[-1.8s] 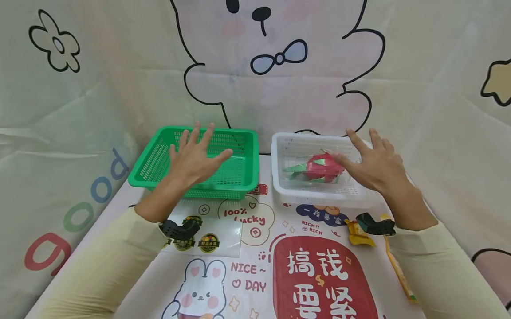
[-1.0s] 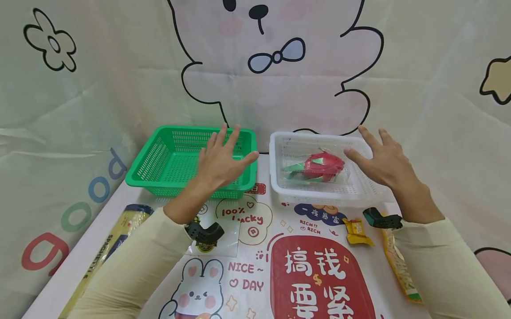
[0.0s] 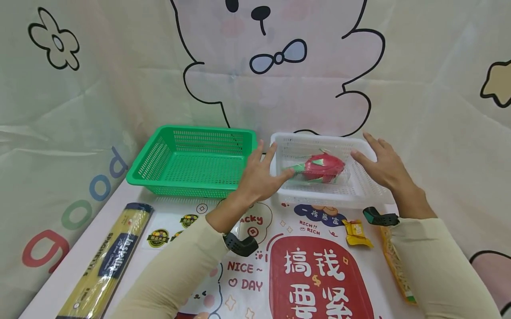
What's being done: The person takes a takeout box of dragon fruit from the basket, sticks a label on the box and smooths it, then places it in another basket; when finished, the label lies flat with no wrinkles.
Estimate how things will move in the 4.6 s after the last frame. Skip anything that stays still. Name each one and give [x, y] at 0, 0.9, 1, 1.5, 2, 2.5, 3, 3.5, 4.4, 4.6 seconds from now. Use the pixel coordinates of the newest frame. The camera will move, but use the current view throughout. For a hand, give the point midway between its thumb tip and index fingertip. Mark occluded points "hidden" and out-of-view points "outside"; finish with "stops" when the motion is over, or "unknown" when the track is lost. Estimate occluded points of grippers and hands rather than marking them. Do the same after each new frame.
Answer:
clear takeout box of dragon fruit: [315, 167] [315, 167] [315, 167] [315, 167] [315, 167] [315, 167] [315, 167] [317, 163] [326, 160] [330, 157]
left hand: [287, 156] [294, 167] [293, 168] [291, 172] stops
right hand: [365, 142] [360, 148] [359, 148] [351, 152] [345, 156] [340, 161] [339, 161] [343, 154] [359, 149] [365, 146]

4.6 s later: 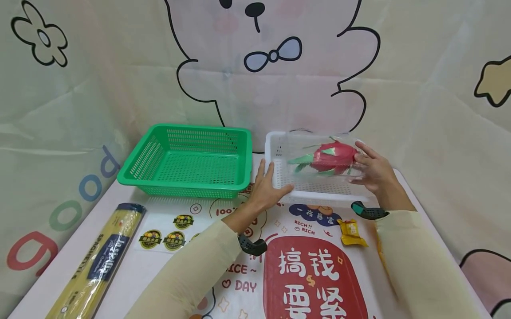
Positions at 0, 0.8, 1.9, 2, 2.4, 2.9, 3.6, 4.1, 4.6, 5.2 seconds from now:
clear takeout box of dragon fruit: [325, 157] [334, 155] [334, 160] [331, 162] [316, 176] [302, 202] [294, 234] [288, 247] [285, 253] [285, 255]
left hand: [285, 173] [293, 172] [281, 147] [283, 148] [278, 163] [263, 194] [255, 224] [250, 238] [248, 244] [247, 247]
right hand: [360, 146] [376, 143] [381, 146] [378, 148] [367, 163] [356, 195] [345, 230] [337, 244] [330, 249] [339, 229]

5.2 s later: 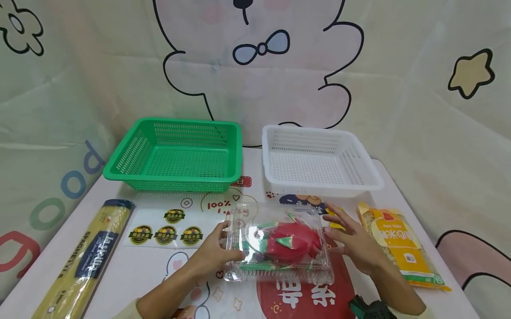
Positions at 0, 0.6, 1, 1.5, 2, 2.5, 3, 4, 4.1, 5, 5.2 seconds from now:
left hand: [241, 238] [240, 238] [240, 238] [240, 238] [241, 238] [241, 237] [233, 230] [184, 199] [181, 200] [175, 210] [175, 211]
right hand: [329, 217] [314, 211] [304, 213] stops

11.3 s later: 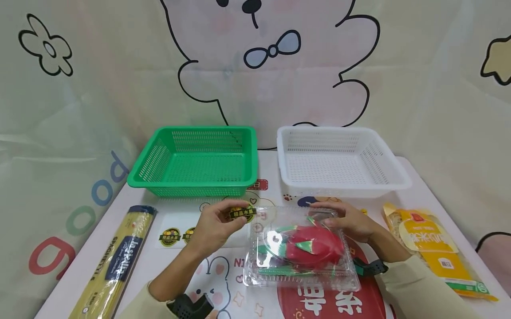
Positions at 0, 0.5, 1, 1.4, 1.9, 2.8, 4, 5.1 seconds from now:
round black and gold label: [243, 213] [259, 214] [278, 224] [291, 227] [297, 229] stops
left hand: [250, 214] [268, 216] [288, 223] [301, 225] [306, 227] [305, 226] [308, 220] [306, 222]

